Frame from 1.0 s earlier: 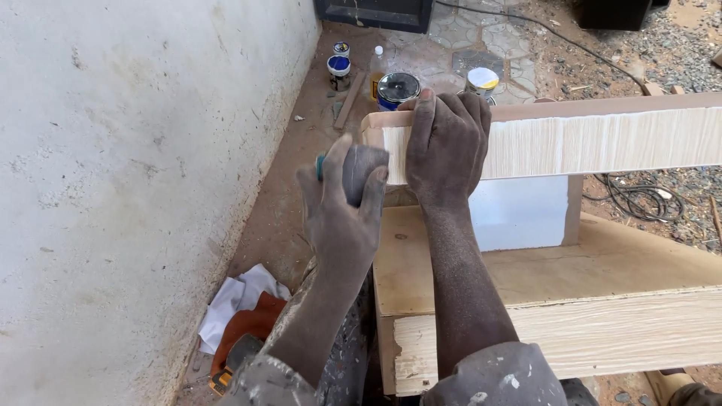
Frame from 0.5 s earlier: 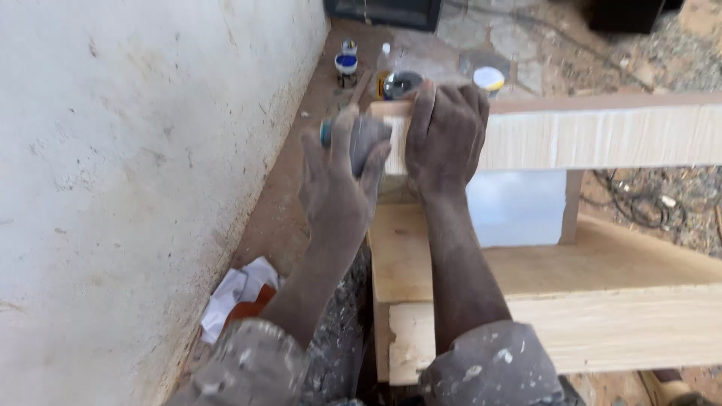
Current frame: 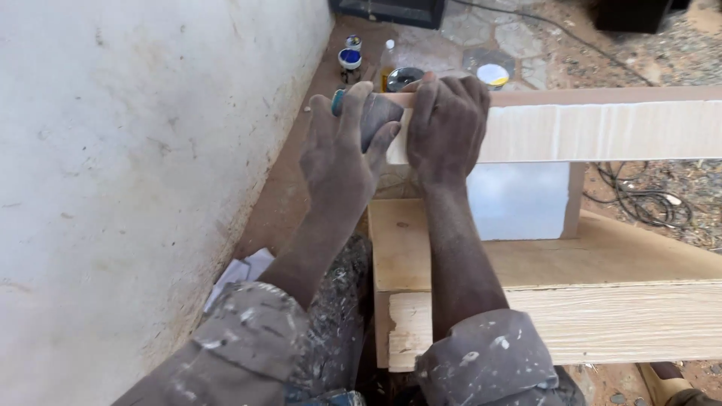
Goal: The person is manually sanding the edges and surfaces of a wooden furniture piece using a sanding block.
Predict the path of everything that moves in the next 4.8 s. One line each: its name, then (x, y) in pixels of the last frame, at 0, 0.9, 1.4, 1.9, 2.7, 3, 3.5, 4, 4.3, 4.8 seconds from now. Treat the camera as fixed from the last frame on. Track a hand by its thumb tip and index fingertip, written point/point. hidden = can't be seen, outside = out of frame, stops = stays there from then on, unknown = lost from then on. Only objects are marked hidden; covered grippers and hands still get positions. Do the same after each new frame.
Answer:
gray sandpaper-wrapped sanding block with teal end: (370, 116) (369, 139) (366, 132) (367, 127) (373, 112) (362, 114) (370, 114) (359, 224) (330, 220) (321, 184)
left hand: (395, 127)/(366, 86) (395, 150)/(365, 110) (391, 140)/(363, 102) (388, 136)/(366, 97) (400, 120)/(372, 79) (389, 118)/(361, 82) (391, 118)/(361, 83) (375, 238)/(357, 197) (350, 229)/(314, 191) (355, 185)/(309, 162)
right hand: (431, 75)/(406, 97) (433, 72)/(413, 94) (429, 73)/(402, 98) (431, 74)/(408, 98) (433, 85)/(409, 107) (426, 84)/(401, 105) (433, 88)/(415, 111) (431, 95)/(416, 106) (357, 171)/(402, 104) (382, 154)/(400, 140)

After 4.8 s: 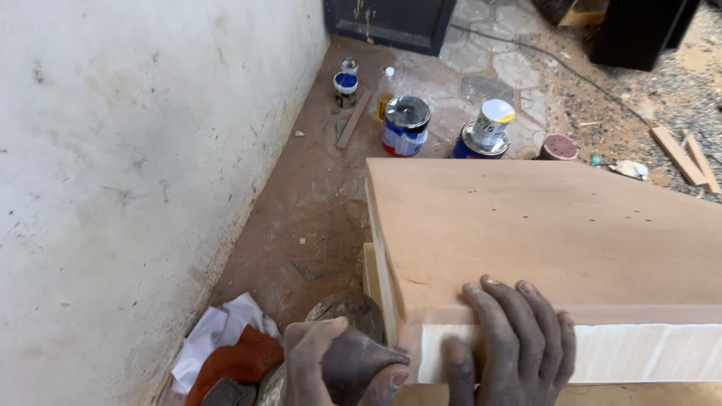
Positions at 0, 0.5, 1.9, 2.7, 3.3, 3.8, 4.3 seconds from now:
gray sandpaper-wrapped sanding block with teal end: (355, 363) (407, 345) (400, 326) (408, 340) (405, 348) (407, 349) (399, 316)
left hand: (406, 371)/(338, 319) (454, 342)/(412, 309) (459, 330)/(392, 291) (457, 337)/(392, 306) (456, 350)/(394, 315) (458, 350)/(398, 319) (457, 320)/(387, 284)
right hand: (453, 340)/(470, 297) (483, 298)/(480, 299) (499, 294)/(475, 301) (505, 299)/(479, 308) (508, 298)/(479, 314) (510, 301)/(479, 317) (504, 305)/(473, 309)

